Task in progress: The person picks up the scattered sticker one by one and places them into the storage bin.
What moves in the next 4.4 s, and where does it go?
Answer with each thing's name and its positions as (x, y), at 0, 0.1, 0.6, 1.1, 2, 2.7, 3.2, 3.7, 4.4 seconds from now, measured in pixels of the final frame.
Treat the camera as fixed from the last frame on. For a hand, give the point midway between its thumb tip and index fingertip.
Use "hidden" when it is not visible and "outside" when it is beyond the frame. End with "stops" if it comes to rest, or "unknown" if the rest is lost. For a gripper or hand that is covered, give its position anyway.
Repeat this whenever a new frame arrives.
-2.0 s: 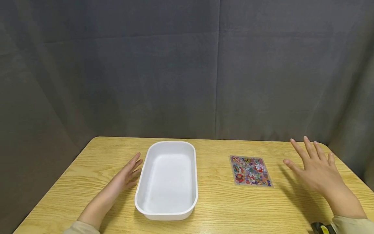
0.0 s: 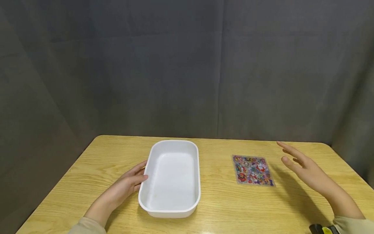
right hand: (275, 148) (273, 149) (266, 150) (262, 153) (256, 163) (257, 167) (257, 168) (257, 170) (259, 167)

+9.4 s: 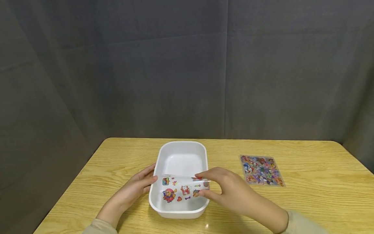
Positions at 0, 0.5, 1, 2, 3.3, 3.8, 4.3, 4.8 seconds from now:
clear sticker sheet with puppy badges and bones: (185, 182) (181, 185) (182, 183) (183, 173) stops
right hand: (197, 180) (194, 183) (195, 182) (194, 185) (208, 179) (218, 176) (226, 176) (235, 177)

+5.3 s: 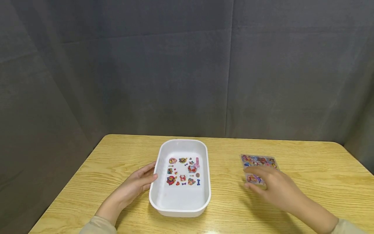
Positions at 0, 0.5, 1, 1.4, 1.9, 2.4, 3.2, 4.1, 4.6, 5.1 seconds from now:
right hand: (242, 175) (247, 177) (254, 176) (259, 174) (265, 169) (266, 164) (265, 164) (263, 167) stops

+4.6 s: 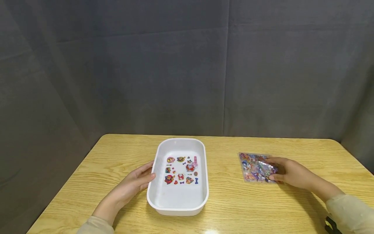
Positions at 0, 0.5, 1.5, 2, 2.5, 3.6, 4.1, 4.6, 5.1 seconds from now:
clear sticker sheet with cartoon puppies: (260, 168) (260, 167) (261, 165) (260, 165) (260, 164) (253, 163) (246, 161) (239, 159) (228, 159)
right hand: (262, 165) (263, 165) (264, 162) (263, 162) (262, 160) (254, 158) (249, 156) (243, 156) (233, 154)

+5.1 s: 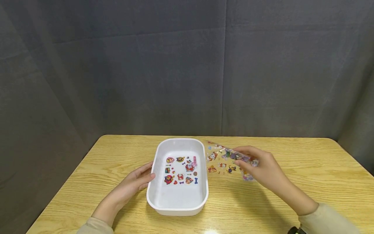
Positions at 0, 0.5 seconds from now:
clear sticker sheet with cartoon puppies: (228, 158) (214, 157)
right hand: (232, 154) (220, 152)

